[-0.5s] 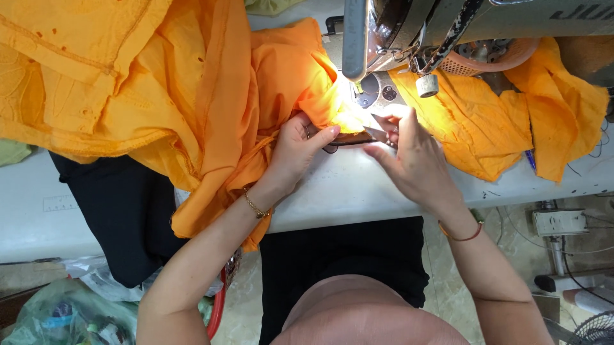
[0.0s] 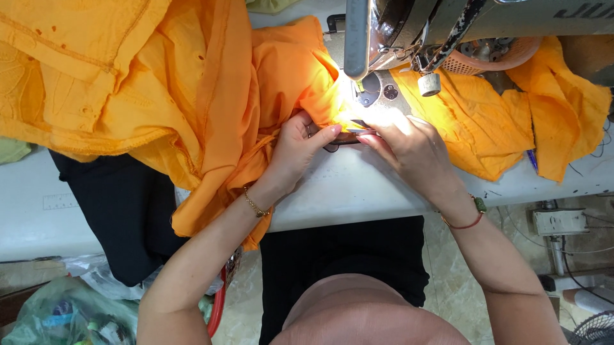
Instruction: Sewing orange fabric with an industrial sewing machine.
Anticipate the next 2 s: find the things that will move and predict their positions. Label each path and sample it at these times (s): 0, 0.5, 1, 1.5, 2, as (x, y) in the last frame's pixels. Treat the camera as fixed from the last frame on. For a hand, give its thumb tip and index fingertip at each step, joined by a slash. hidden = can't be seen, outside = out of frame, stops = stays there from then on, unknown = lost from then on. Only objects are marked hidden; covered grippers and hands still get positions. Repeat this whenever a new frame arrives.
small metal thread snips: (366, 129) (363, 128) (372, 128) (382, 127) (389, 113)
left hand: (336, 128)/(339, 112) (332, 124)/(339, 111) (325, 127)/(324, 103) (337, 126)/(333, 121) (328, 97)/(314, 112)
right hand: (364, 142)/(372, 126) (363, 138)/(365, 124) (369, 132)/(367, 113) (361, 132)/(369, 123) (369, 113)/(376, 113)

